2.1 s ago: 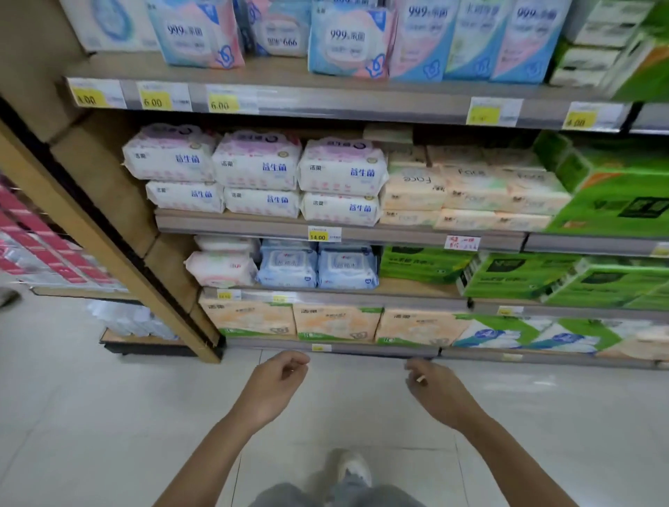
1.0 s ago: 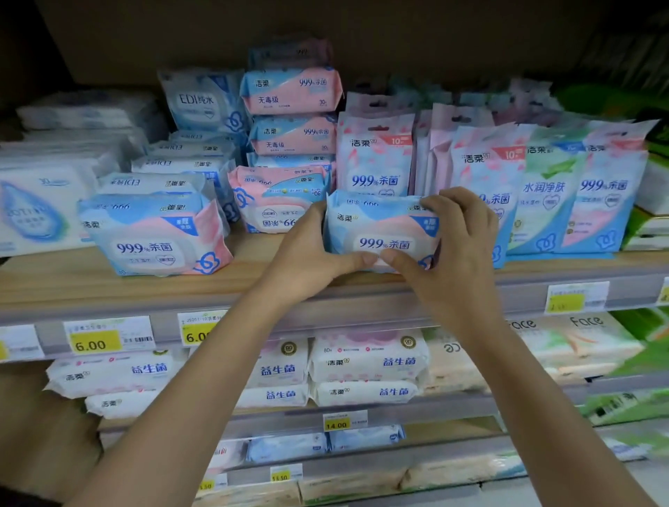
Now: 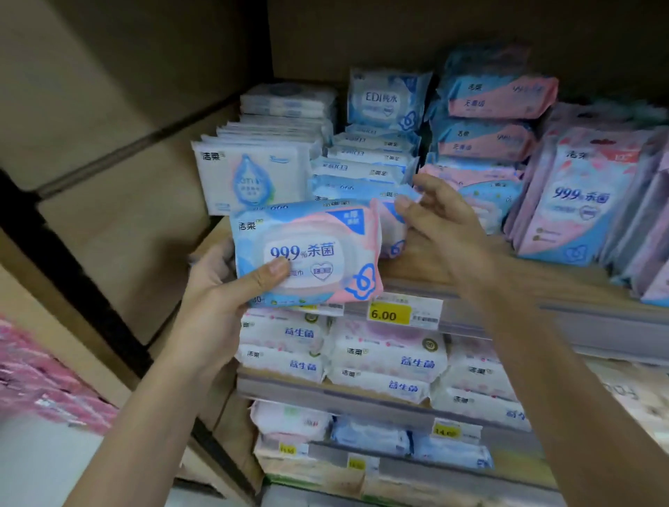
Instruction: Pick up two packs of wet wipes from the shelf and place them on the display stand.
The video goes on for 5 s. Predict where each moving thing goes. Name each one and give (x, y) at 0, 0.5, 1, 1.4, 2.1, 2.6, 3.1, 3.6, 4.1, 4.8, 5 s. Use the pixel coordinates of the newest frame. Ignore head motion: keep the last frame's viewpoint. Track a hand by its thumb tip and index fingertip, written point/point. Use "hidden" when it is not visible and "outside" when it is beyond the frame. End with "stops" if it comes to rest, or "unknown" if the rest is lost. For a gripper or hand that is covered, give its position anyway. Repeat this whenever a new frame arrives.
wide blue-pink wet wipes pack: (306, 254) (261, 282) (182, 370) outside hidden hidden hidden hidden hidden hidden hidden
wide blue-pink wet wipes pack: (376, 214) (365, 217) (342, 278) (267, 444) hidden hidden hidden hidden hidden hidden hidden
left hand: (289, 273)/(285, 234) (245, 291)/(258, 266) (168, 381)/(185, 347) outside unknown
right hand: (390, 201)/(402, 181) (347, 232)/(388, 212) (364, 287)/(357, 259) (282, 460)/(266, 432) unknown

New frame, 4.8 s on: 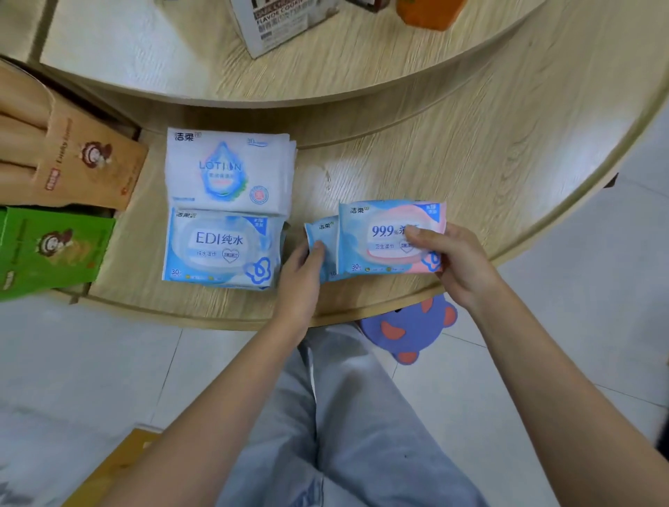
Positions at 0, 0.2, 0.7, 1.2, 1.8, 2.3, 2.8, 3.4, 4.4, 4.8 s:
wide blue-pink wet wipes pack: (325, 246) (313, 235) hidden hidden (353, 262) stops
wide blue-pink wet wipes pack: (391, 237) (369, 237) (355, 240) stops
left hand: (321, 241)/(331, 234) (329, 234)/(332, 226) (342, 244)/(335, 233) (338, 251)/(330, 236) (348, 411)/(353, 417) outside outside outside unknown
right hand: (402, 237)/(395, 226) (384, 237)/(378, 224) (365, 236)/(378, 215) (380, 229)/(386, 221) (436, 440)/(426, 444) outside outside outside unknown

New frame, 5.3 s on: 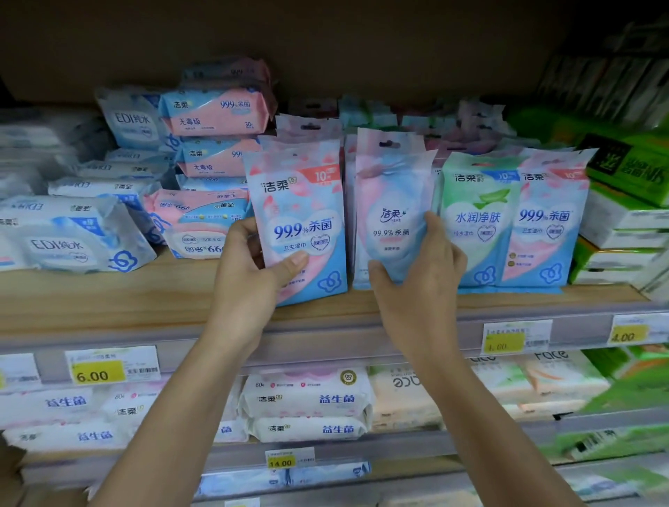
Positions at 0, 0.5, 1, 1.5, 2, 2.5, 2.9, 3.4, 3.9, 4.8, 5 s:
slim pink-blue wipes pouch with red label: (299, 225) (293, 233) (247, 231) outside hidden hidden hidden hidden hidden hidden hidden
slim pastel pink-blue wipes pouch: (392, 209) (378, 232) (352, 226) (208, 460) hidden hidden hidden hidden hidden hidden hidden
left hand: (305, 258)/(280, 225) (294, 261)/(275, 229) (250, 267)/(236, 233) outside unknown
right hand: (377, 262)/(426, 215) (365, 268)/(406, 233) (348, 256)/(369, 225) (232, 475)/(215, 417) unknown

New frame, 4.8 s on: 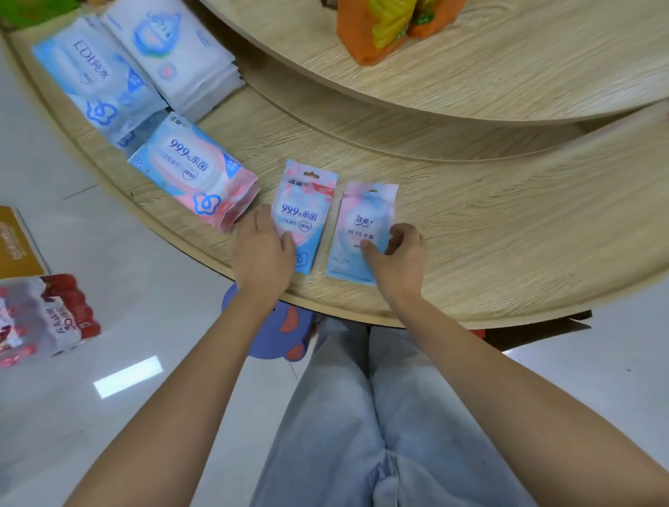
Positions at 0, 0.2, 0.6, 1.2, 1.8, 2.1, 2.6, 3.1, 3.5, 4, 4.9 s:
slim pink-blue wipes pouch with red label: (301, 215) (300, 211) (296, 202) stops
left hand: (285, 234)/(268, 211) (314, 258)/(313, 239) (519, 404)/(525, 405) outside outside outside outside unknown
right hand: (372, 243)/(388, 236) (426, 263)/(422, 257) (578, 470)/(593, 474) outside outside outside outside unknown

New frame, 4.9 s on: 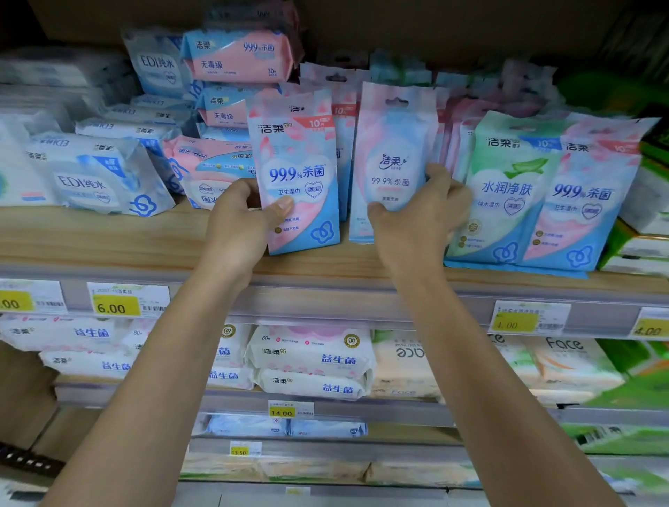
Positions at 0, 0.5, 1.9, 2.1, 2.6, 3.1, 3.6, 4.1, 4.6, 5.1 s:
slim pastel pink-blue wipes pouch: (392, 162) (373, 169) outside hidden hidden hidden hidden hidden hidden hidden
right hand: (379, 202)/(430, 167) (359, 204)/(406, 173) unknown

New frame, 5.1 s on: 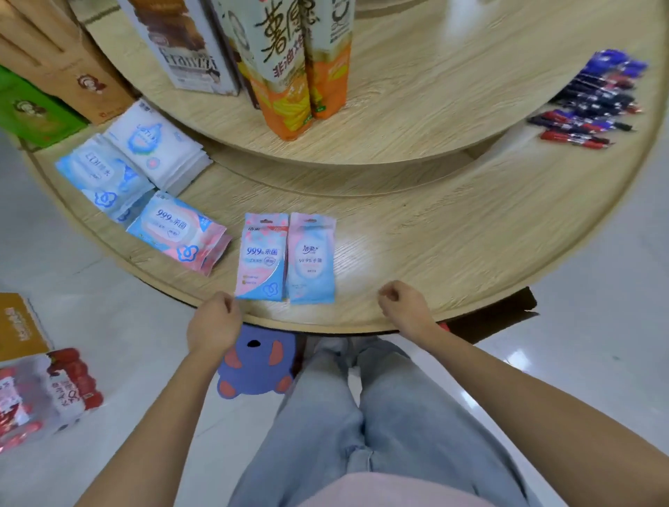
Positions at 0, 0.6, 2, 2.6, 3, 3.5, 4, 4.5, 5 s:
left hand: (233, 302)/(235, 312) (412, 404)/(411, 394) outside unknown
right hand: (382, 299)/(381, 297) outside outside unknown

